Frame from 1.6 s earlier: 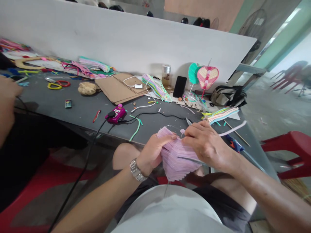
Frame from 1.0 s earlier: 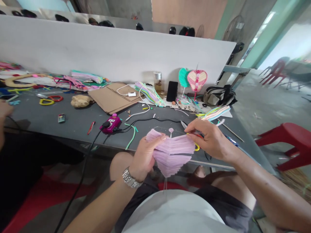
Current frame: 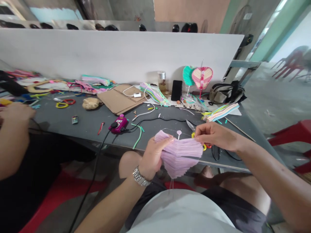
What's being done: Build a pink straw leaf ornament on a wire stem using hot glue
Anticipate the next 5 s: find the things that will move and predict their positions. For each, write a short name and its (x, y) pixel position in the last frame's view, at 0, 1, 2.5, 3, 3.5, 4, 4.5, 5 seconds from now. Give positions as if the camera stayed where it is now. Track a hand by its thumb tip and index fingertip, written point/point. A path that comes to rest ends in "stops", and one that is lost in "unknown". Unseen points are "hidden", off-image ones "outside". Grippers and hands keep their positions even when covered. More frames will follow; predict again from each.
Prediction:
left hand: (176, 138)/(173, 139) (166, 132)/(163, 134) (166, 133)/(165, 130) (168, 129)/(168, 125) (175, 129)/(179, 130) (177, 128)/(176, 133) (178, 122)/(180, 128) (161, 133)/(162, 133)
right hand: (194, 142)/(199, 144) (198, 137)/(197, 139) (199, 137)/(194, 137) (197, 140)/(193, 136) (192, 138)/(191, 136) (199, 127)/(197, 127) (191, 139)/(191, 137) (193, 139)/(194, 137)

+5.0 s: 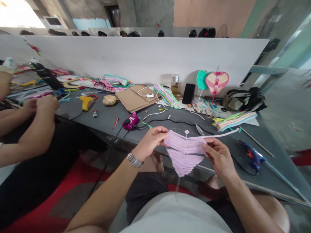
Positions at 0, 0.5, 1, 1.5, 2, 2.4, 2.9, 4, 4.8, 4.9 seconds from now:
pink straw leaf on wire stem: (184, 152) (184, 153) (183, 154) (181, 154) (180, 157) (178, 155) (179, 154) (189, 156) (186, 153) (187, 153)
left hand: (171, 135)/(171, 134) (172, 135)/(171, 134) (176, 138)/(182, 142) (178, 144)/(180, 141) (179, 142)/(181, 141) (175, 138)/(176, 138) (169, 133)/(170, 134) (174, 139)/(170, 139) (191, 141)/(196, 132) (193, 141)/(197, 137)
right hand: (202, 145)/(203, 143) (202, 146)/(203, 144) (201, 146)/(202, 143) (204, 148)/(206, 146) (187, 144)/(183, 141) (190, 145)/(182, 143) (189, 144)/(184, 142) (209, 148)/(208, 142) (203, 143)/(200, 141) (202, 141)/(199, 139)

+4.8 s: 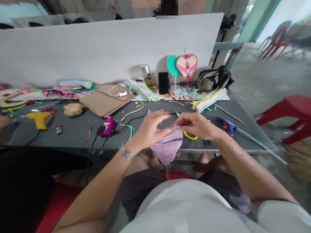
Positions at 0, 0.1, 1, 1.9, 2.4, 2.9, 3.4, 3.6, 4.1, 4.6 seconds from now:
pink straw leaf on wire stem: (166, 143) (167, 142) (162, 144) (161, 143) (159, 141) (165, 140) (165, 141) (165, 141) stops
left hand: (169, 130)/(171, 120) (171, 129)/(174, 124) (167, 124)/(168, 128) (163, 122)/(163, 126) (161, 122)/(162, 125) (158, 129)/(161, 128) (167, 139)/(168, 131) (167, 139)/(168, 131) (166, 139)/(167, 129) (160, 134)/(160, 126)
right hand: (180, 129)/(177, 127) (179, 127)/(176, 126) (176, 135)/(180, 131) (174, 136)/(178, 133) (171, 134)/(175, 132) (171, 128)/(173, 128) (173, 129)/(170, 131) (171, 130)/(169, 131) (170, 129)/(168, 130) (170, 133)/(169, 128)

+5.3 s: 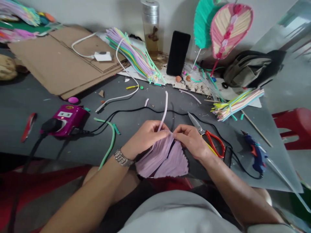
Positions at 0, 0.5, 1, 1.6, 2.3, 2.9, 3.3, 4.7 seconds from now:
left hand: (171, 133)/(168, 136) (168, 134)/(168, 139) (168, 135)/(168, 139) (169, 138)/(168, 141) (167, 133)/(167, 138) (167, 136)/(167, 141) (168, 137)/(167, 141) (169, 134)/(163, 141)

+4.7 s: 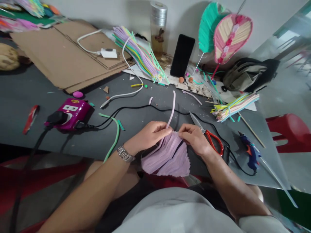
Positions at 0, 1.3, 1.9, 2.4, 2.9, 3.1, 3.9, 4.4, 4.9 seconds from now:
left hand: (174, 131)/(167, 138) (172, 130)/(164, 136) stops
right hand: (178, 134)/(180, 137) (177, 137)/(180, 134) (177, 140)/(184, 137) (177, 141)/(185, 140) (178, 141)/(184, 138) (177, 141)/(184, 139) (177, 138)/(184, 135) stops

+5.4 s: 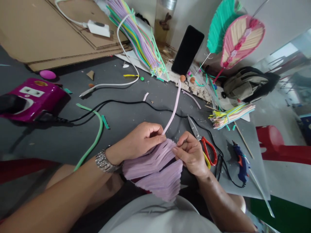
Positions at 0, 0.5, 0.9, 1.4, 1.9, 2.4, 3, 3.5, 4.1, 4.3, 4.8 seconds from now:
left hand: (168, 137)/(157, 143) (169, 137)/(158, 143) (170, 137)/(160, 143) (170, 138)/(161, 144) (170, 139)/(162, 145) (171, 139)/(162, 144) (172, 142)/(165, 148) (171, 138)/(168, 144) (169, 138)/(162, 143) stops
right hand: (172, 147)/(181, 146) (170, 149)/(180, 145) (171, 149)/(179, 142) (171, 149)/(179, 142) (169, 149)/(179, 144) (168, 150)/(177, 142) (168, 151)/(180, 147) (172, 146)/(179, 138) (167, 144)/(176, 139) (166, 145)/(175, 139) (165, 148)/(177, 141)

